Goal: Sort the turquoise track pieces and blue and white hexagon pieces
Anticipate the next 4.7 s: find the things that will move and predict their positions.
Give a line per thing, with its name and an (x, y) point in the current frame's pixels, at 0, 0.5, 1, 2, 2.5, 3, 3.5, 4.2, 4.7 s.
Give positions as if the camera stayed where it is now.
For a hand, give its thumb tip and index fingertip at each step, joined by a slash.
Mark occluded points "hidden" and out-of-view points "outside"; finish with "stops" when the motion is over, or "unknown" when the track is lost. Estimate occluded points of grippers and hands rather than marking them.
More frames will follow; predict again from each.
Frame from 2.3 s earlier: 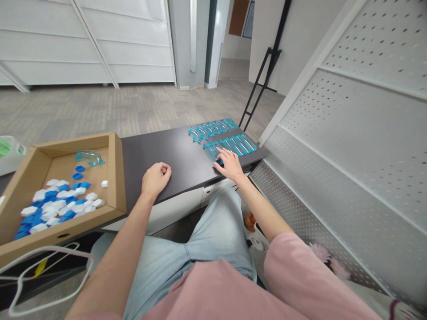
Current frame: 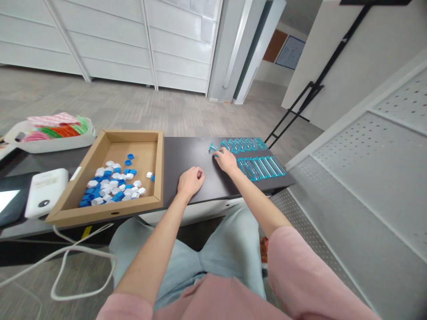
white hexagon piece: (149, 175) (149, 175) (149, 175) (148, 173) (207, 179) (207, 174) (211, 169) stops
blue hexagon piece: (153, 178) hidden hidden hidden hidden hidden hidden (150, 176) (182, 160)
left hand: (202, 174)/(203, 176) (200, 174)/(201, 177) (200, 173)/(200, 176) (144, 175)/(147, 173) (205, 183)/(207, 180) (202, 185)/(200, 174) (206, 183)/(208, 180) (147, 181)/(151, 178) (184, 162)/(186, 157)
right hand: (216, 158)/(213, 155) (214, 153)/(214, 146) (203, 172)/(198, 172) (204, 172)/(201, 173) (209, 166)/(205, 168) (205, 174)/(204, 173) (216, 164)/(216, 162) (214, 167)/(214, 166) (214, 167)/(214, 165)

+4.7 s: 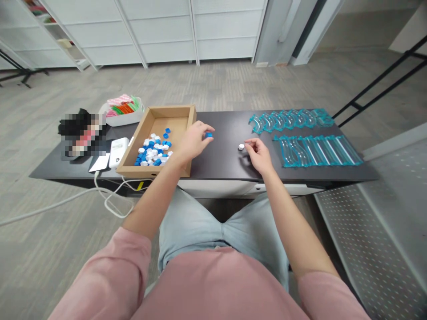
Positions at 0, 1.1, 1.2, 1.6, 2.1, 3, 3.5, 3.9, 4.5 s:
blue hexagon piece: (209, 135) (224, 133) stops
white hexagon piece: hidden hidden hidden hidden hidden hidden hidden (203, 148) (230, 159)
left hand: (211, 138)/(214, 132) (191, 132)/(191, 127) (173, 136)/(172, 133) (173, 153)/(170, 150) (171, 153)/(172, 152) (176, 156)/(177, 157) (171, 148)/(175, 147) (205, 149)/(206, 145) (231, 164)/(229, 149)
right hand: (244, 145)/(245, 143) (239, 148)/(240, 143) (240, 148)/(240, 145) (246, 146)/(251, 137) (249, 145)/(253, 139) (245, 146)/(248, 144) (245, 146)/(247, 145) (248, 143)/(251, 140) (236, 150)/(239, 147)

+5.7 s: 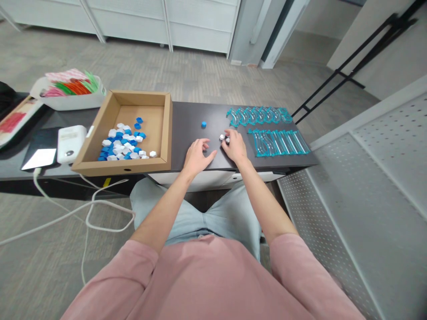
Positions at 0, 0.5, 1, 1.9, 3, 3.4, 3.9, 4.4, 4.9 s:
white hexagon piece: hidden hidden hidden hidden (135, 130) (201, 141) (212, 150) (225, 145) (230, 142)
left hand: (213, 152)/(210, 142) (212, 152)/(210, 143) (211, 152)/(210, 144) (212, 152)/(213, 149) (139, 135)/(141, 129) (205, 144)/(209, 143) (209, 155)/(210, 144) (204, 148)/(206, 143) (205, 148)/(207, 144)
right hand: (224, 141)/(223, 132) (224, 141)/(223, 133) (224, 142)/(222, 132) (226, 141)/(230, 130) (219, 150)/(217, 148) (220, 149)/(218, 147) (215, 152)/(213, 147) (223, 146)/(223, 143) (230, 143)/(234, 135)

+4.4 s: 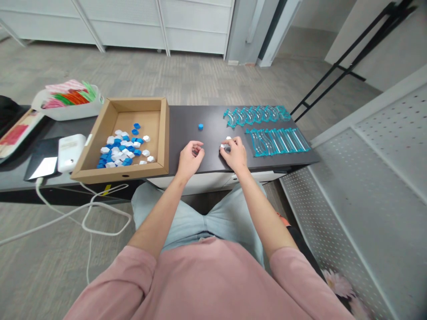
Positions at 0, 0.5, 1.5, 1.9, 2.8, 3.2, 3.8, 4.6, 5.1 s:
white hexagon piece: (223, 147) (228, 143) stops
right hand: (221, 148)/(221, 144) (228, 144)/(231, 136) (227, 144)/(228, 136) (227, 143)/(227, 135) (227, 144)/(226, 137) (227, 144)/(228, 136) stops

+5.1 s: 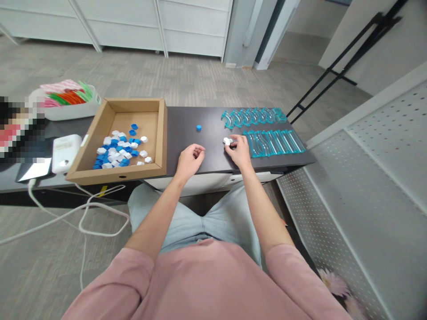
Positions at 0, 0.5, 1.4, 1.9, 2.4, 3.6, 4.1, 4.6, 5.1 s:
white hexagon piece: hidden hidden hidden hidden (135, 143) (204, 153) (207, 156) (231, 150) (232, 146)
left hand: (202, 152)/(204, 151) (202, 154)/(205, 152) (146, 151)/(139, 150) (147, 154)/(140, 155) (147, 139)/(148, 136) (202, 159)/(206, 146) (193, 149)/(194, 143) stops
right hand: (226, 145)/(228, 137) (225, 146)/(229, 137) (225, 144)/(231, 137) (225, 144)/(231, 136) (225, 142)/(231, 136) (220, 147)/(223, 140) (209, 161)/(206, 155) (229, 152)/(229, 150) (231, 148)/(232, 144)

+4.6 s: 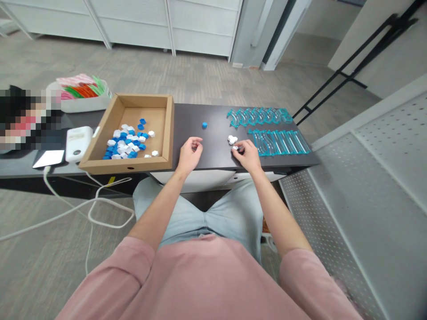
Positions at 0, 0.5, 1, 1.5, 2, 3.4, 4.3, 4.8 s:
blue hexagon piece: hidden hidden hidden hidden hidden (206, 148) (208, 142) (215, 129)
left hand: (199, 146)/(202, 141) (200, 146)/(202, 142) (201, 146)/(203, 143) (201, 146)/(204, 144) (184, 140)/(186, 134) (205, 152)/(206, 146) (198, 134)/(200, 126) (206, 127)/(206, 125)
right hand: (233, 150)/(233, 148) (236, 146)/(237, 142) (234, 146)/(237, 141) (234, 146)/(237, 141) (234, 145)/(241, 139) (234, 146)/(238, 141) (207, 146)/(207, 143) (213, 132)/(212, 127)

